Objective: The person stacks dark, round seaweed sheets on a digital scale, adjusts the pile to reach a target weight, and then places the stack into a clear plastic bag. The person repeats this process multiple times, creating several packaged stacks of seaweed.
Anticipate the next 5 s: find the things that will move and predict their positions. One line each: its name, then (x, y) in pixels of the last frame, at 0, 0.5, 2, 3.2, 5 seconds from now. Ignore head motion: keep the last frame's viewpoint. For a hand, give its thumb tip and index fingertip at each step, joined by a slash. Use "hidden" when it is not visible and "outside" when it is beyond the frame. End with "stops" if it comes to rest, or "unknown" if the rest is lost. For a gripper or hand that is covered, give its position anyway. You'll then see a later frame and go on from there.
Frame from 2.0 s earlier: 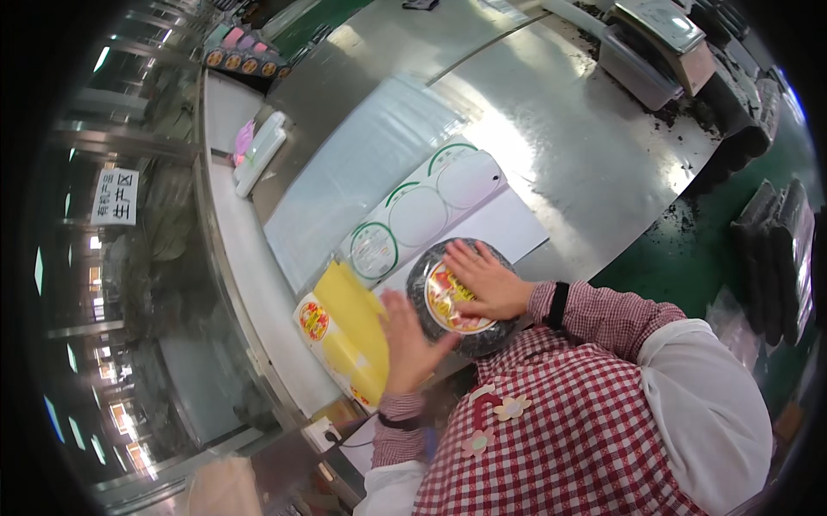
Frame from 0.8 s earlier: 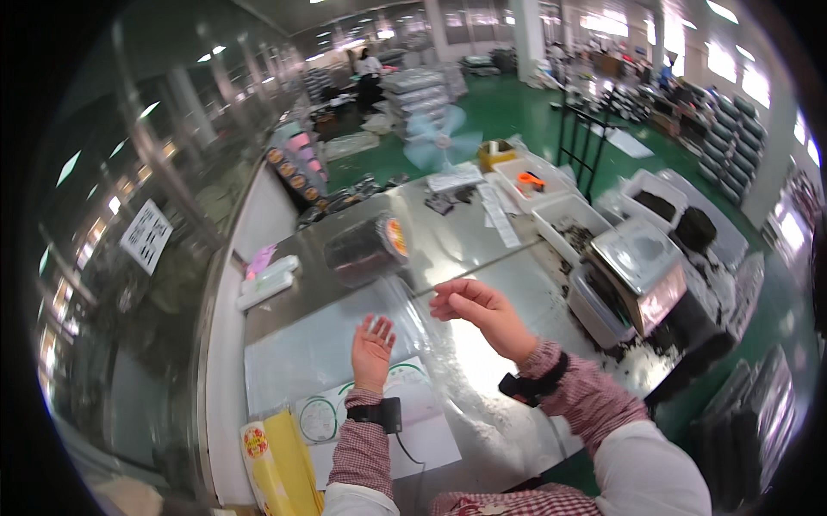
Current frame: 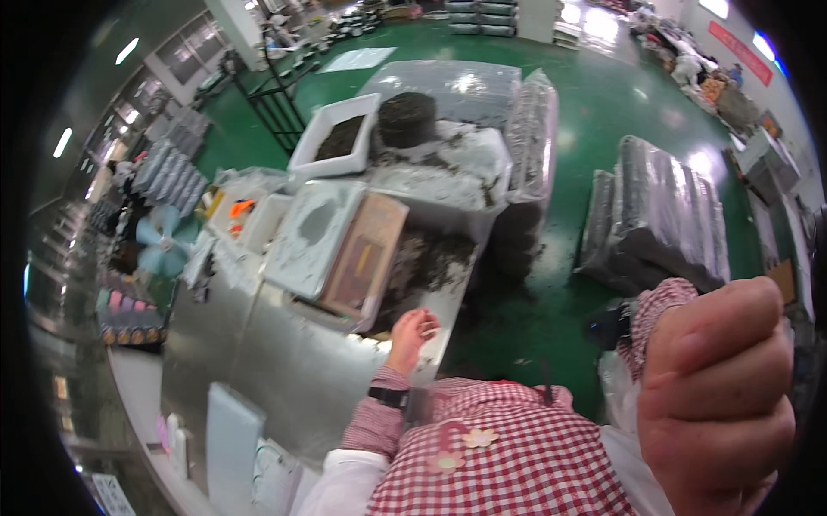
stack of round seaweed sheets: (407, 120) (407, 120) (407, 120) (398, 175) (405, 197)
left hand: (420, 312)/(426, 312) (430, 130)/(421, 125) (396, 165)/(407, 157) (420, 168)/(388, 174) (423, 206)/(404, 216)

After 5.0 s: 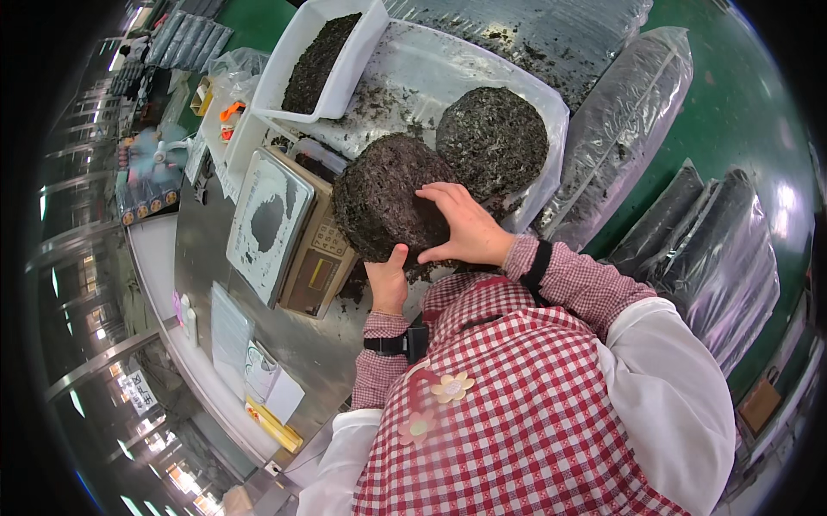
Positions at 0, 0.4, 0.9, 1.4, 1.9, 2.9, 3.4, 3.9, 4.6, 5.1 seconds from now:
stack of round seaweed sheets: (392, 197) (383, 215) (369, 215) (380, 206) (355, 223) (291, 287) (282, 304) (291, 256) (359, 240) (354, 245)
left hand: (398, 243)/(384, 224) (386, 247)/(374, 229) (378, 261)/(356, 236) (394, 265)/(374, 230) (332, 283)/(334, 249) (302, 336)/(290, 308) (294, 337)/(290, 309) (324, 303)/(316, 268) (366, 285)/(350, 248) (373, 287)/(351, 264)
right hand: (424, 256)/(420, 191) (484, 186)/(496, 137) (446, 230)/(432, 189) (419, 271)/(408, 198) (511, 190)/(503, 146) (247, 195)/(253, 190) (245, 147)/(251, 136) (347, 310)/(315, 239) (416, 275)/(418, 201) (462, 219)/(461, 169)

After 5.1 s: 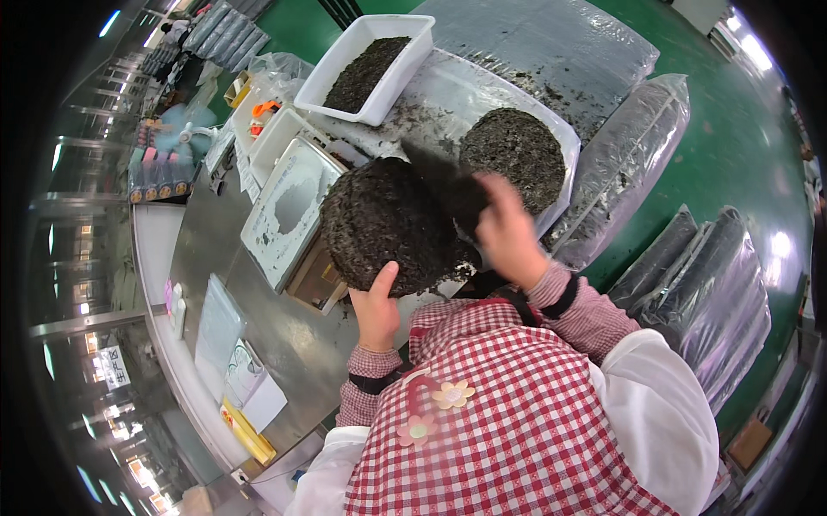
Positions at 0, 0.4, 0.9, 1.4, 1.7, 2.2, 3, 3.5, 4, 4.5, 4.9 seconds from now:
stack of round seaweed sheets: (385, 227) (398, 214) (394, 220) (403, 214) (389, 220) (394, 212) (397, 215) (465, 167) (487, 176) (462, 187) (459, 181)
left hand: (394, 272)/(376, 247) (386, 260)/(372, 230) (353, 267)/(373, 230) (370, 279)/(386, 230) (374, 255)/(370, 231) (360, 268)/(376, 223) (386, 249)/(370, 226) (435, 185)/(395, 154) (462, 190)/(447, 167) (381, 180)/(408, 172) (426, 205)/(412, 186)
right hand: (487, 214)/(492, 169) (435, 286)/(434, 203) (513, 182)/(548, 147) (427, 289)/(416, 224) (508, 201)/(523, 163) (444, 255)/(438, 199) (519, 176)/(547, 148) (575, 165)/(586, 159) (550, 150)/(517, 160) (503, 154)/(491, 156) (506, 165)/(499, 157)

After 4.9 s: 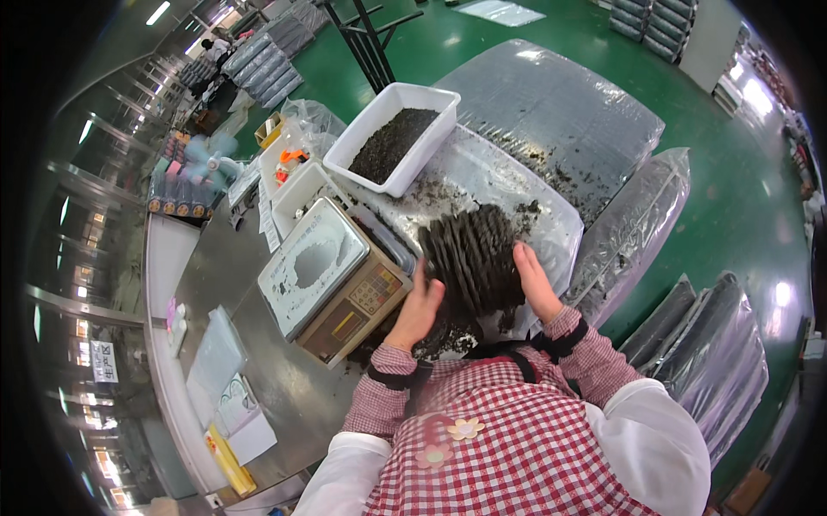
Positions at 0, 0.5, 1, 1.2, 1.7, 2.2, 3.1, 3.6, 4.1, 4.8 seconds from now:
stack of round seaweed sheets: (472, 262) (306, 278) (273, 291) (271, 290) (272, 282) stops
long clear plastic bag of seaweed: (629, 235) (629, 235) (629, 235) (629, 235) (629, 235) (619, 247) (627, 253) (612, 265) (612, 269) (615, 261)
left hand: (439, 282)/(428, 261) (337, 336)/(299, 282) (233, 311)/(244, 292) (229, 292)/(256, 277) (240, 368)/(248, 358) (566, 298)/(564, 293) (589, 261)/(590, 265) (594, 249)/(597, 254) (566, 302)/(573, 293) (582, 289)/(575, 277)
right hand: (515, 250)/(509, 241) (374, 245)/(353, 248) (329, 227)/(333, 232) (291, 230)/(294, 240) (475, 246)/(491, 233) (608, 274)/(612, 259) (599, 266)/(600, 269) (590, 308)/(594, 309) (600, 304)/(606, 311) (560, 356)/(559, 357)

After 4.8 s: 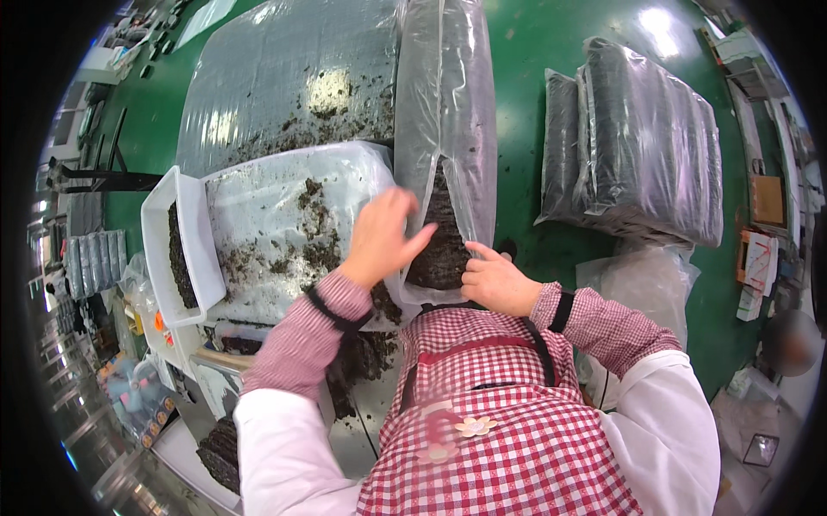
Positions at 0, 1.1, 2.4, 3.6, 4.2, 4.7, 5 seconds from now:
long clear plastic bag of seaweed: (445, 148) (481, 90) (444, 104) stops
tall stack of round seaweed sheets: hidden (473, 102) (448, 125) (460, 112) (441, 131) (454, 131) (375, 146)
left hand: (430, 221)/(412, 213) (434, 49)/(433, 38) (408, 90)/(388, 95) (403, 124)/(402, 98) (466, 182)/(454, 109) (484, 205)/(458, 122) (407, 246)/(297, 200)
right hand: (475, 292)/(475, 293) (467, 31)/(490, 11) (488, 89)/(489, 106) (496, 112)/(499, 87) (461, 63)/(455, 74) (497, 104)/(473, 122) (499, 66)/(446, 96)

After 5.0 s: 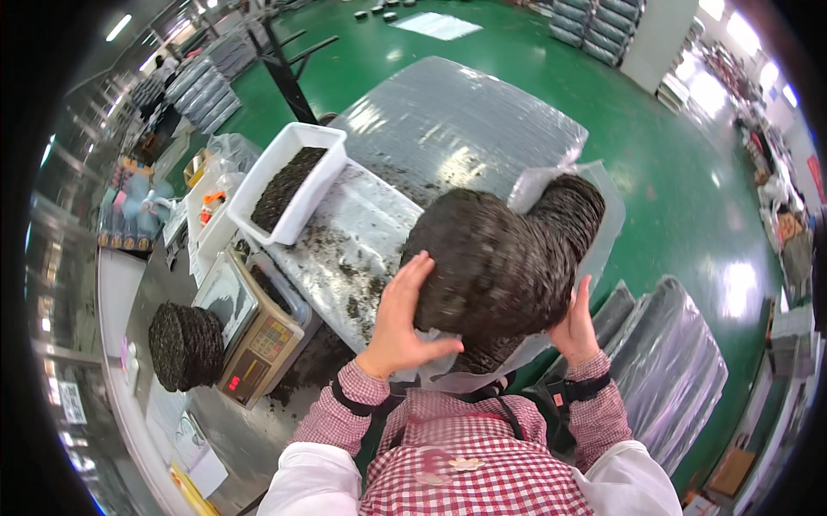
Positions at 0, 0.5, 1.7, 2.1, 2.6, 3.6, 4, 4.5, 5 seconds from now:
tall stack of round seaweed sheets: (488, 267) (366, 192) (343, 232) stops
short stack of round seaweed sheets: hidden hidden (316, 334) (331, 357) (320, 359) (312, 357) (317, 356) (318, 357) (310, 371)
left hand: (461, 334)/(430, 259) (344, 239)/(368, 230) (324, 377)/(321, 346) (334, 379)/(326, 364) (321, 403)/(320, 370) (304, 387)/(296, 372) (326, 390)/(322, 376) (325, 401)/(320, 384) (287, 399)/(297, 387)
right hand: (586, 273)/(543, 266) (341, 205)/(353, 180) (340, 387)/(337, 327) (391, 343)/(386, 310) (347, 409)/(337, 353) (412, 302)/(434, 274) (345, 398)/(335, 353) (339, 405)/(338, 341) (403, 352)/(387, 325)

